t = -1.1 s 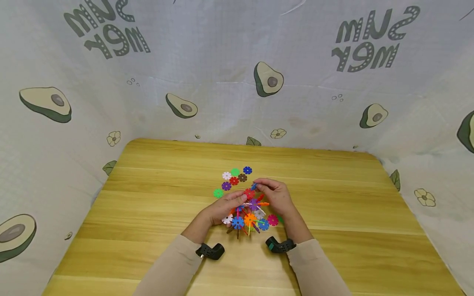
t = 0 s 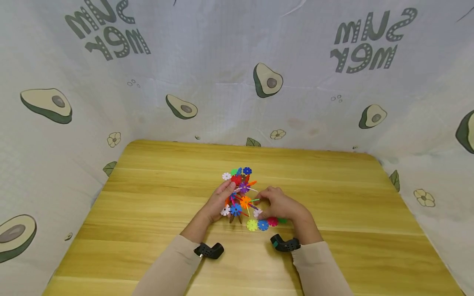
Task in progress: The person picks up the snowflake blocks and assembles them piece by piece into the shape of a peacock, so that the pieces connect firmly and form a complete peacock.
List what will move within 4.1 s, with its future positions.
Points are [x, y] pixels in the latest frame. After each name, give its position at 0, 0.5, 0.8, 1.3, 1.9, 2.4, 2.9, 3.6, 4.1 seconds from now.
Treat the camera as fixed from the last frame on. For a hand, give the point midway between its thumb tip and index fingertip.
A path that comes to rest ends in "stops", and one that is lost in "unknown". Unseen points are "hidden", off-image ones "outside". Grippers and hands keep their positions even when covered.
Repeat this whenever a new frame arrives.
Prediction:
multicolored snowflake block assembly: [241, 197] [241, 197] [242, 199] [245, 206] [245, 207] [246, 205] [241, 183] [228, 173] [227, 175]
blue snowflake block: [239, 172] [240, 173] [243, 176] [250, 181] [250, 182] [250, 178] [223, 166] [205, 175] [204, 180]
white snowflake block: [258, 213] [257, 201] [259, 192] [256, 184] [254, 186] [256, 181] [229, 166] hidden hidden
blue snowflake block: [263, 224] [263, 224] [263, 224] [263, 224] [263, 224] [263, 224] [263, 224] [254, 201] [251, 185]
left hand: [244, 183] [247, 183] [249, 187] [255, 190] [256, 191] [255, 191] [243, 178] [235, 173] [237, 175]
right hand: [264, 212] [265, 204] [267, 194] [268, 184] [265, 187] [267, 182] [266, 200] [263, 202] [262, 187]

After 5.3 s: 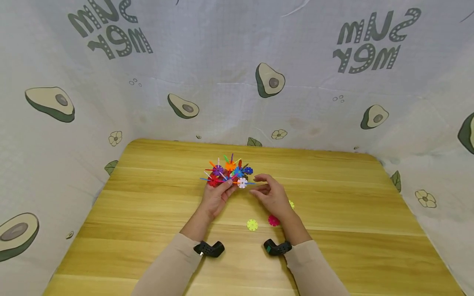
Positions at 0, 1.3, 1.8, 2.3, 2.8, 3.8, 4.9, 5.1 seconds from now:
multicolored snowflake block assembly: [227, 173] [226, 175] [228, 176] [230, 177] [231, 177] [235, 181] [245, 182] [244, 183]
blue snowflake block: [204, 179] [203, 179] [205, 180] [206, 178] [207, 179] [210, 185] [222, 180] [221, 181]
blue snowflake block: [251, 183] [251, 189] [253, 191] [254, 192] [254, 195] hidden hidden hidden
yellow snowflake block: [253, 224] [252, 181] [253, 185] [252, 186] [253, 187] hidden hidden hidden
left hand: [237, 177] [240, 177] [241, 178] [243, 178] [244, 179] [249, 183] stops
right hand: [260, 188] [264, 184] [264, 185] [263, 186] [262, 187] [263, 176] stops

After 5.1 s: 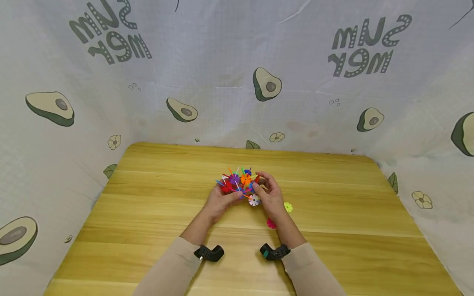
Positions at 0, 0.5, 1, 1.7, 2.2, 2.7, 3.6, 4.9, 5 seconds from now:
multicolored snowflake block assembly: [242, 185] [244, 188] [244, 187] [269, 179] [294, 182] [297, 184] stops
blue snowflake block: [219, 183] hidden hidden [251, 166] [278, 170] stops
blue snowflake block: hidden [257, 214] [258, 211] [279, 202] [302, 205] [306, 204] stops
yellow snowflake block: [287, 207] [287, 207] [287, 207] [287, 207] [287, 207] [287, 207] hidden [255, 195] [253, 192]
green snowflake block: hidden hidden hidden hidden hidden hidden [213, 194] [221, 196] [223, 198]
left hand: [248, 186] [250, 187] [249, 187] [250, 189] [241, 185] [241, 187] [249, 194] [228, 197] [230, 197]
right hand: [264, 179] [264, 177] [263, 176] [292, 170] [320, 173] [330, 172] [280, 179] [263, 198] [260, 195]

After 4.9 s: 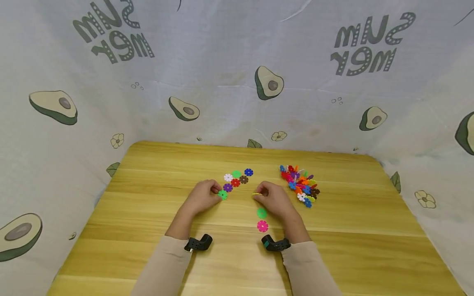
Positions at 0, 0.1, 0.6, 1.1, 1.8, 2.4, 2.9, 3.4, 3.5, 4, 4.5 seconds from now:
yellow snowflake block: [257, 194] [255, 191] [249, 193] [247, 194] [240, 185] [237, 184] [239, 187] [238, 187] [239, 188] [241, 190] [236, 183]
green snowflake block: [223, 195] [225, 196] [243, 198] [241, 196] [238, 192] [239, 193] [241, 194] [241, 195] [241, 195] [244, 197] [241, 188]
green snowflake block: [262, 213] [262, 213] [262, 213] [262, 213] [262, 216] [257, 200] [249, 193] [246, 194] [247, 194] [249, 197] [247, 186]
left hand: [230, 196] [232, 196] [249, 196] [248, 196] [244, 191] [245, 194] [246, 195] [246, 195] [246, 196] [250, 198] [247, 192]
right hand: [264, 197] [262, 194] [260, 192] [258, 196] [267, 209] [263, 202] [258, 195] [256, 195] [256, 195] [259, 197] [266, 211]

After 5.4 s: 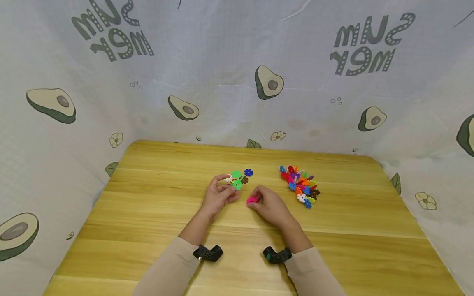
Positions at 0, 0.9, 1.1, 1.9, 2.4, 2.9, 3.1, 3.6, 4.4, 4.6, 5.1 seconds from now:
green snowflake block: [237, 185] [238, 187] [239, 187] [221, 177] [219, 177] [215, 178] [215, 180] [219, 182] hidden hidden hidden
green snowflake block: [236, 178] hidden hidden [218, 173] [214, 173] [209, 180] [209, 182] [214, 184] [223, 188] stops
pink snowflake block: [252, 200] [244, 192] [245, 194] [228, 181] [227, 179] [223, 176] [222, 176] [226, 178] [232, 181] stops
brown snowflake block: [244, 180] [244, 180] [244, 180] [243, 179] [245, 190] [246, 186] [246, 187] [242, 185] [238, 187] stops
left hand: [241, 183] [245, 188] [246, 190] [231, 181] [229, 177] [225, 180] [226, 181] [233, 179] [240, 182] stops
right hand: [258, 202] [254, 197] [253, 197] [249, 185] [253, 187] [253, 188] [254, 188] [251, 187] [247, 191] stops

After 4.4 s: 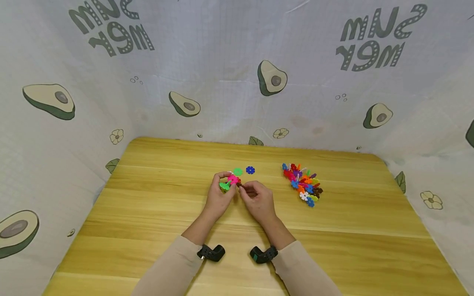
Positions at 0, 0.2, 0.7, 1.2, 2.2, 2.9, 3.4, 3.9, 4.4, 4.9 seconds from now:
multicolored snowflake block assembly: [303, 182] [303, 182] [303, 182] [303, 182] [303, 182] [300, 179] [291, 183] [282, 186] [283, 186] [276, 175]
blue snowflake block: [284, 166] [284, 166] [284, 166] [284, 166] [284, 166] [285, 167] [272, 181] [269, 198] [274, 198] [277, 191]
green snowflake block: [224, 186] [225, 186] [226, 188] [226, 187] [232, 196] stops
right hand: [248, 189] [248, 189] [249, 190] [248, 189] [251, 186] [319, 178] [310, 177] [299, 180] [300, 184] [290, 174]

